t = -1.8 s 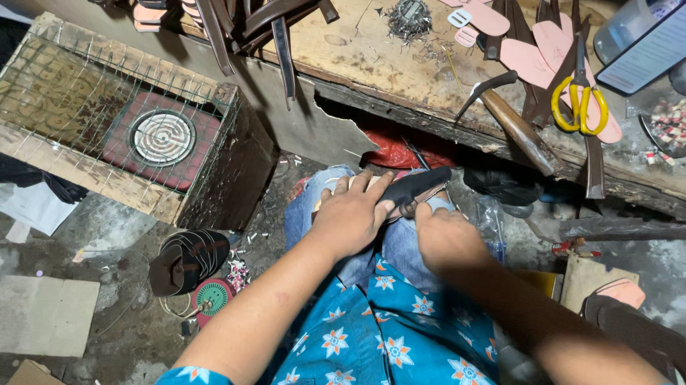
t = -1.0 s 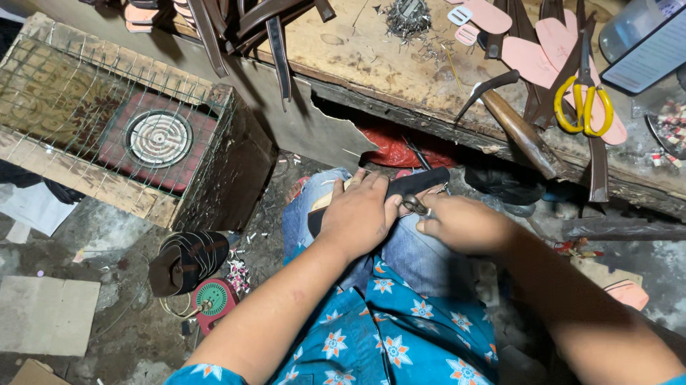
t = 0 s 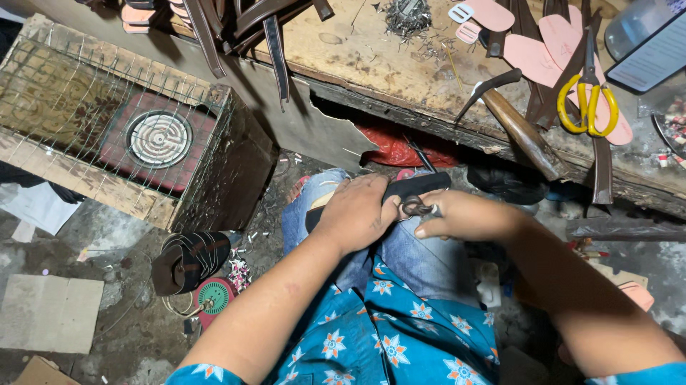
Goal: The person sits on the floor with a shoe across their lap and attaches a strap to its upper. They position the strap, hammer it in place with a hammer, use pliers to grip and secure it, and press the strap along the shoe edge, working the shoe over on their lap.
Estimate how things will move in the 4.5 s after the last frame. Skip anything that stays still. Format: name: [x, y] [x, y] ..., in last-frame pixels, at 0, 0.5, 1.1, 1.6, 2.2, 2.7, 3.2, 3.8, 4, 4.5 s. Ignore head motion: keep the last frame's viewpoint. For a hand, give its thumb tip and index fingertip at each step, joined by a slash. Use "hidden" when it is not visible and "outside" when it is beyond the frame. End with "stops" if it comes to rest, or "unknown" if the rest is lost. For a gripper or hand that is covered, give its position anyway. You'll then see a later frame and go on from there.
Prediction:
black shoe on wooden last: [392, 189] [395, 190] [391, 204] [395, 204] [390, 208] [382, 207] [388, 203] [418, 201] [409, 190] [347, 213]
wooden-handled hammer: [514, 123] [514, 123] [511, 119] [459, 212] [429, 214] [419, 218] [503, 194] [503, 113] [501, 116] [504, 120]
metal pincer pliers: [424, 209] [419, 279] [431, 281] stops
left hand: [398, 199]/[385, 183] [404, 198]/[383, 187] [389, 223]/[395, 194] [392, 221]/[396, 203] [391, 223]/[393, 194] [352, 223]/[366, 197] [353, 223]/[366, 192] [423, 227]/[419, 187] [422, 192]/[412, 152] [326, 220]/[309, 197]
right hand: [422, 236]/[417, 224] [426, 305]/[433, 272] [511, 143]/[526, 119] [453, 229]/[451, 219] [424, 238]/[436, 215] [421, 246]/[428, 225] [466, 214]/[475, 197] [500, 139]/[520, 112] [498, 135]/[515, 106] [381, 220]/[380, 193]

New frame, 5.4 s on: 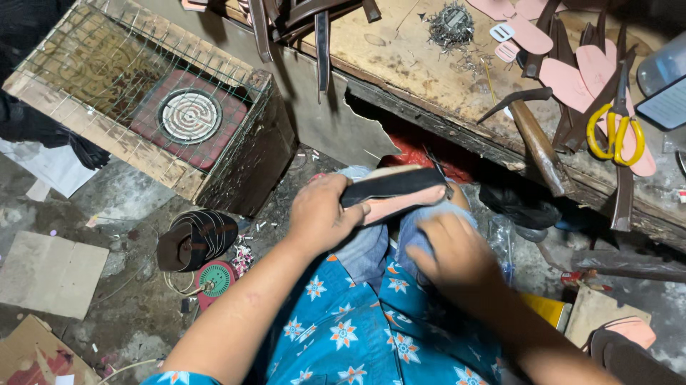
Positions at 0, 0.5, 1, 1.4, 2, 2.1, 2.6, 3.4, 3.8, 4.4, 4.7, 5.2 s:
black shoe on wooden last: [381, 196] [371, 188] [371, 185] [378, 190] [388, 197] [390, 195] [393, 198] [394, 197] [398, 195] stops
metal pincer pliers: [427, 269] [420, 262] [380, 228] [380, 223] [389, 225] [393, 221] [391, 232] [389, 226] [394, 222] [398, 225] [394, 224] [399, 218]
left hand: [365, 209]/[348, 192] [351, 219]/[353, 176] [354, 232]/[360, 187] [365, 225]/[365, 186] [370, 210]/[378, 188] [370, 213]/[378, 190] [371, 221]/[380, 196] [374, 218]/[386, 194] [379, 215]/[391, 189] [377, 223]/[396, 196] [382, 220]/[394, 191] [383, 215]/[396, 192]
right hand: [412, 255]/[423, 230] [412, 278]/[408, 261] [385, 246]/[385, 220] [373, 230]/[380, 218] [406, 245]/[405, 232] [410, 243]/[408, 228] [398, 257]/[407, 249] [406, 253]/[408, 243] [415, 243]/[415, 232] [417, 243]/[418, 234] [411, 245]/[413, 233] [420, 241]/[419, 226]

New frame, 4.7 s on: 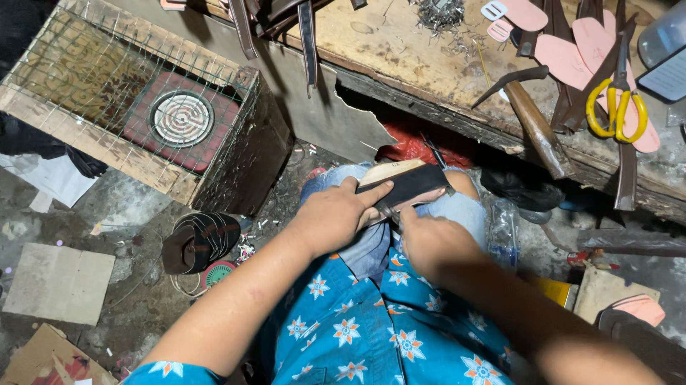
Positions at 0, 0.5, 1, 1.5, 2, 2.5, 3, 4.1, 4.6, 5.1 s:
metal pincer pliers: [393, 216] [398, 210] [396, 212] [395, 214] [402, 210] [404, 208] [421, 213] [408, 207] [406, 207] [418, 218]
left hand: [380, 213]/[391, 183] [381, 208]/[393, 183] [385, 199]/[395, 176] [385, 202]/[395, 177] [386, 204]/[397, 177] [388, 202]/[400, 175] [388, 200]/[398, 174] [390, 204]/[397, 176] [394, 196]/[392, 168] [392, 198]/[390, 167]
right hand: [411, 237]/[413, 224] [420, 231]/[419, 216] [416, 228]/[416, 218] [413, 232]/[414, 227] [425, 229]/[425, 219] [428, 227]/[427, 215] [442, 224]/[442, 214] [428, 228]/[428, 213] [424, 230]/[424, 219] [435, 232]/[436, 222]

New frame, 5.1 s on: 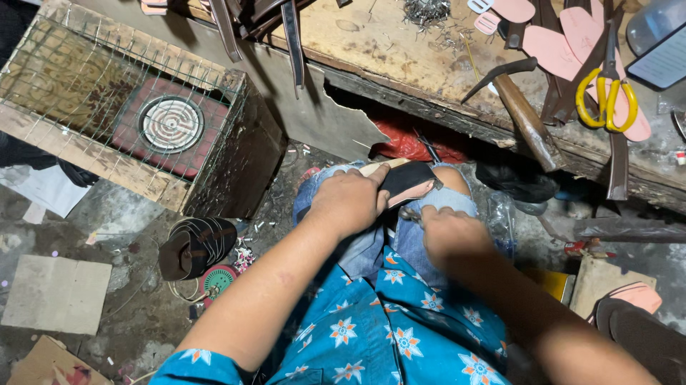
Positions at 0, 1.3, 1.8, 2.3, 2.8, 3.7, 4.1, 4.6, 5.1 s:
black shoe on wooden last: [397, 182] [400, 187] [398, 190] [399, 189] [398, 188] [393, 186] [381, 202] stops
wooden-handled hammer: [523, 112] [523, 112] [523, 112] [523, 112] [523, 112] [511, 103] [500, 173] [448, 216] [410, 226]
metal pincer pliers: [413, 215] [401, 215] [408, 221] [420, 245] [414, 231] [432, 281] stops
left hand: [385, 196]/[383, 165] [390, 202]/[388, 170] [390, 208]/[380, 178] [391, 209]/[377, 177] [392, 208]/[372, 179] [392, 213]/[380, 174] [353, 225]/[359, 203] [363, 222]/[369, 202] [365, 224]/[368, 203]
right hand: [430, 229]/[431, 219] [409, 238]/[406, 222] [404, 234]/[409, 226] [408, 236]/[403, 236] [415, 252]/[412, 224] [497, 138]/[519, 93] [491, 191]/[491, 171] [438, 231]/[441, 219] [410, 244]/[399, 214]

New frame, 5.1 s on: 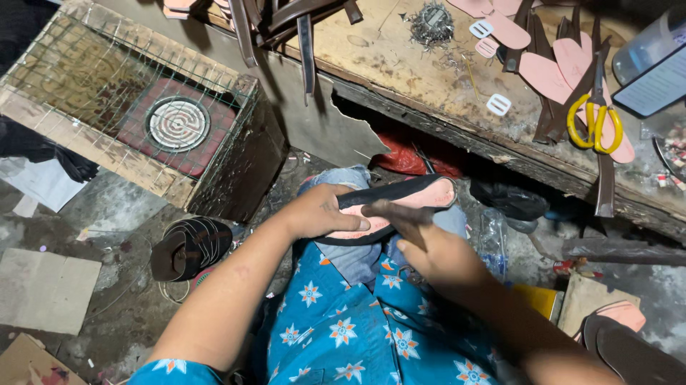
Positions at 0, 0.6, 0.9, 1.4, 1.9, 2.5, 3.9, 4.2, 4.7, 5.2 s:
black shoe on wooden last: [381, 209] [382, 208] [373, 210] [375, 196] [382, 195] [388, 195] stops
wooden-handled hammer: [411, 230] [392, 235] [413, 204] [415, 199] [392, 209] [386, 204] [433, 210] [466, 200] [450, 202] [462, 204]
left hand: [364, 229]/[368, 210] [363, 231]/[368, 214] [347, 226]/[359, 201] [337, 218]/[350, 185] [338, 223]/[345, 194] [338, 229]/[346, 196] [361, 216]/[351, 191] stops
right hand: [408, 249]/[398, 220] [381, 247]/[394, 230] [414, 227]/[418, 199] [423, 225]/[425, 189] [398, 239]/[384, 197] [400, 238]/[388, 194] [425, 236]/[427, 205] [464, 221]/[471, 184] [449, 229]/[455, 189] [468, 229]/[472, 195]

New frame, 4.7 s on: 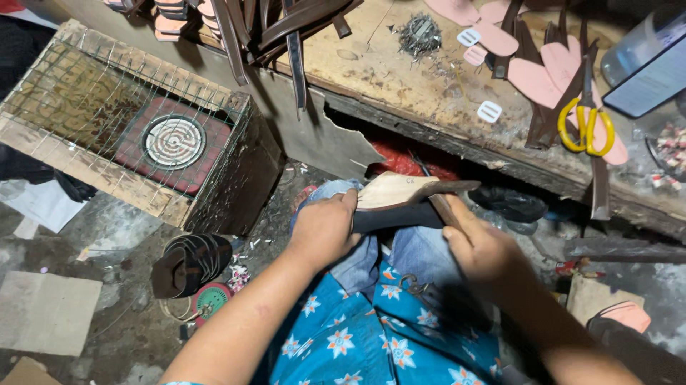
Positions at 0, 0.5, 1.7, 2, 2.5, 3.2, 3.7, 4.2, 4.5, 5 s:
black shoe on wooden last: [388, 203] [389, 204] [386, 205] [384, 199] [343, 188] [364, 225] [347, 200] [341, 196] [345, 205] [397, 289]
wooden-handled hammer: [445, 211] [458, 211] [429, 211] [476, 181] [518, 123] [530, 140] stops
left hand: [357, 232]/[349, 201] [357, 231]/[349, 200] [358, 234]/[349, 206] [357, 229]/[345, 184] [342, 220]/[330, 191] [336, 207]/[375, 208] [315, 179]/[357, 176] [308, 172]/[351, 170] [320, 174]/[362, 176] [406, 239]/[435, 248]
right hand: [446, 237]/[451, 196] [466, 236]/[468, 201] [433, 233]/[436, 196] [483, 206]/[482, 171] [511, 137]/[530, 116] [389, 228]/[387, 213] [450, 309]/[445, 293] [441, 291]/[438, 272] [394, 271]/[391, 245] [382, 309]/[383, 294]

